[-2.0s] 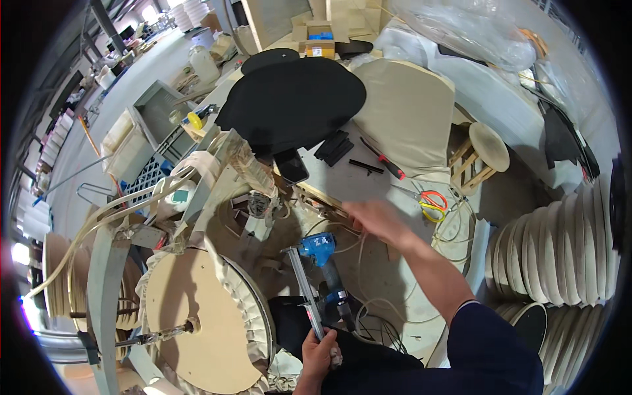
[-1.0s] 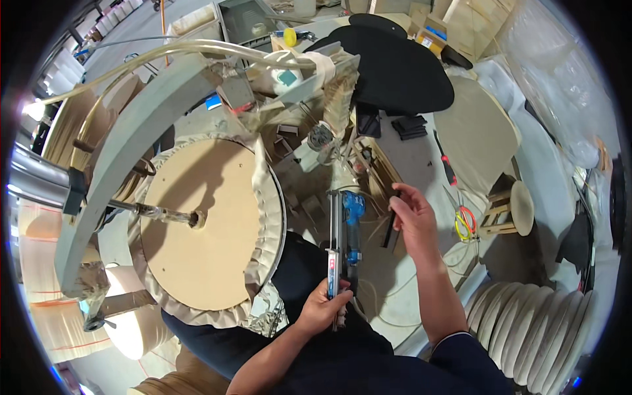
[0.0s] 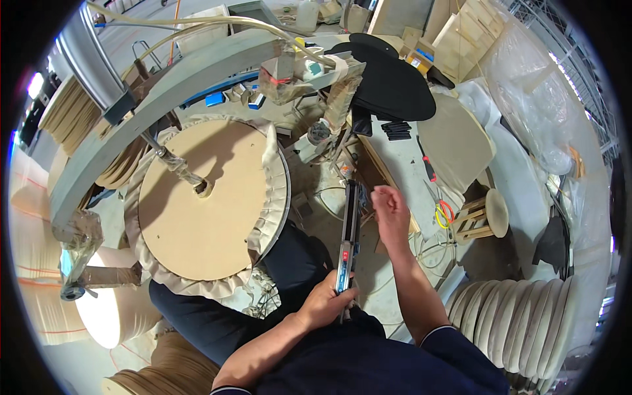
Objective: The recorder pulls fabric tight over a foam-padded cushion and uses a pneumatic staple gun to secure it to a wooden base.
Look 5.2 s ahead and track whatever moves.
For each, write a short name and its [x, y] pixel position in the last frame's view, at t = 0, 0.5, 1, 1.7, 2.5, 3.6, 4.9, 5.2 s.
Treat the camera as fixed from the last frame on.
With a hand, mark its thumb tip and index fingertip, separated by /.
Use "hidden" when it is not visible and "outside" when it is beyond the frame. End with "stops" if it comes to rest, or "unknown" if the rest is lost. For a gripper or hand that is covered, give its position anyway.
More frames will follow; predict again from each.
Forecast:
blue pneumatic staple gun: [351, 229] [366, 230] [338, 211] [329, 201] [357, 231] [331, 256] [303, 252] [289, 251]
left hand: [356, 291]/[352, 278] [360, 291]/[364, 277] [315, 231]/[299, 213] [286, 224]/[280, 207] [83, 252]/[71, 232] [257, 254]/[265, 245] [258, 248]/[259, 236] [257, 237]/[250, 239]
right hand: [370, 197]/[374, 190] [387, 201]/[362, 200] [350, 201]/[330, 204] [339, 186]/[325, 193] [352, 226]/[353, 236] [328, 274]/[330, 263] [302, 269]/[307, 258] [289, 266]/[294, 255]

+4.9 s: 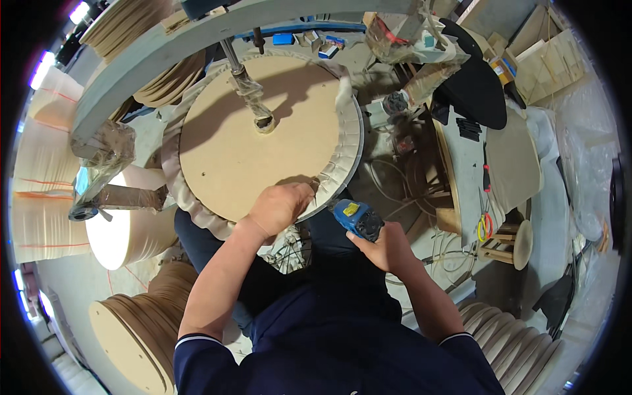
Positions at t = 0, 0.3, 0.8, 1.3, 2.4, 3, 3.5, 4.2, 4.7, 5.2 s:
blue pneumatic staple gun: [357, 220] [344, 215] [362, 202] [346, 212] [343, 206] [360, 213] [343, 196] [351, 212] [372, 204] [350, 210]
left hand: [311, 202]/[315, 189] [312, 190]/[304, 190] [324, 194]/[326, 173] [315, 188]/[306, 188] [321, 183]/[309, 184] [320, 195]/[315, 189] [325, 176]/[315, 178] [321, 187]/[309, 187] [327, 205]/[332, 187] [324, 186]/[313, 186]
right hand: [352, 238]/[359, 227] [340, 231]/[347, 221] [353, 219]/[358, 221] [342, 228]/[349, 219] [341, 220]/[347, 211] [354, 230]/[362, 222] [339, 212]/[348, 205] [346, 227]/[354, 219] [362, 219]/[366, 214] [346, 226]/[353, 217]

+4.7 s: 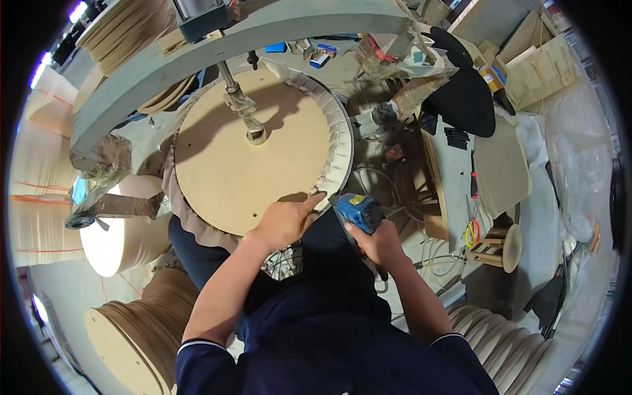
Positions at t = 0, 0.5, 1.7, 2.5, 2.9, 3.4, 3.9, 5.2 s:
blue pneumatic staple gun: [358, 214] [337, 220] [331, 214] [342, 218] [359, 214] [338, 223] [353, 216] [352, 221]
left hand: [315, 216]/[320, 198] [311, 197]/[301, 198] [312, 193]/[304, 193] [316, 195]/[307, 195] [321, 207]/[324, 193] [310, 201]/[301, 200] [319, 206]/[321, 192] [310, 209]/[309, 202]
right hand: [349, 229]/[352, 224] [333, 236]/[340, 227] [328, 230]/[335, 220] [336, 233]/[342, 223] [347, 227]/[353, 229] [334, 238]/[340, 228] [345, 230]/[353, 227] [343, 236]/[350, 228]

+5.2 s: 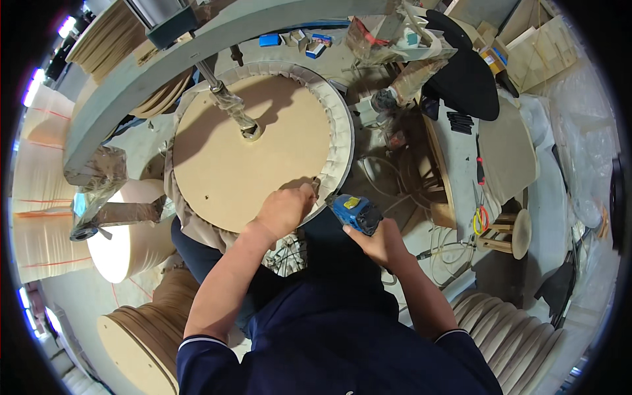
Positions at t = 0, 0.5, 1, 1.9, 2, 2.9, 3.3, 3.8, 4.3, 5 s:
blue pneumatic staple gun: [355, 214] [334, 208] [379, 217] [373, 224] [373, 224] [368, 217] [365, 221] [359, 223] [339, 218] [360, 215]
left hand: [312, 204]/[311, 196] [318, 188]/[310, 186] [233, 201]/[238, 197] [94, 188]/[92, 169] [88, 187]/[86, 169] [300, 198]/[294, 200] [307, 201]/[304, 194] [310, 205]/[314, 198] [314, 193]/[301, 193] [311, 201]/[313, 191]
right hand: [347, 230]/[354, 222] [330, 223]/[340, 213] [367, 229]/[371, 222] [366, 235]/[372, 241] [365, 235]/[372, 241] [361, 234]/[366, 221] [356, 235]/[362, 226] [352, 237]/[358, 228] [337, 233]/[345, 223] [354, 228]/[360, 223]

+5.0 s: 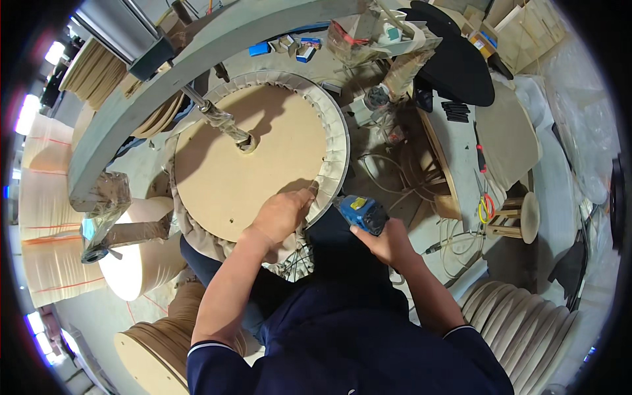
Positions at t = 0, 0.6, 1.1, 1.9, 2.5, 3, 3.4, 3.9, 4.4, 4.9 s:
blue pneumatic staple gun: [362, 215] [334, 206] [357, 219] [363, 209] [339, 219] [361, 209] [342, 223] [345, 204] [352, 222] [330, 208]
left hand: [312, 206]/[314, 195] [313, 190]/[305, 191] [303, 209]/[306, 200] [321, 197]/[318, 181] [309, 197]/[301, 196] [319, 210]/[316, 193] [303, 201]/[299, 200] [307, 192]/[303, 180] [303, 211]/[303, 203] [310, 192]/[301, 190]
right hand: [356, 229]/[363, 223] [332, 223]/[341, 212] [352, 234]/[359, 224] [352, 222]/[361, 223] [338, 234]/[346, 224] [350, 225]/[360, 221] [339, 238]/[346, 224] [341, 219]/[354, 222] [347, 238]/[355, 225] [329, 224]/[338, 216]

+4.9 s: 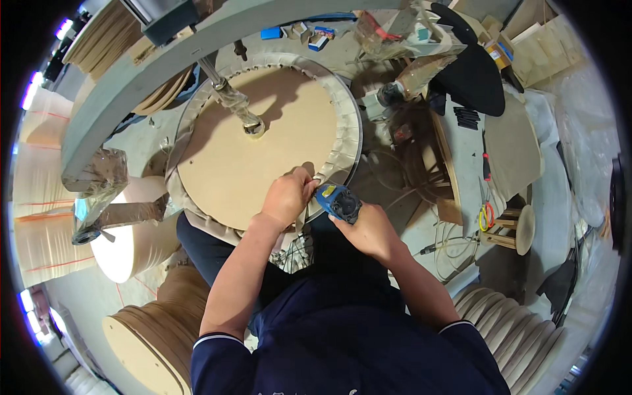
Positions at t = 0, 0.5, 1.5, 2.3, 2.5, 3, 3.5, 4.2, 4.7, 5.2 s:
blue pneumatic staple gun: [337, 202] [363, 212] [368, 207] [350, 199] [371, 207] [340, 210] [378, 205] [380, 213] [383, 216] [386, 216]
left hand: [317, 184]/[307, 182] [307, 203]/[312, 193] [315, 210]/[321, 193] [322, 186]/[314, 166] [314, 211]/[325, 187] [309, 189]/[301, 186] [322, 208]/[314, 181] [277, 194]/[266, 201] [258, 238]/[261, 223] [251, 208]/[239, 218]
right hand: [335, 218]/[344, 211] [356, 226]/[364, 218] [357, 222]/[363, 220] [349, 215]/[350, 206] [361, 220]/[365, 215] [337, 228]/[345, 217] [368, 216]/[374, 223] [371, 224]/[376, 232] stops

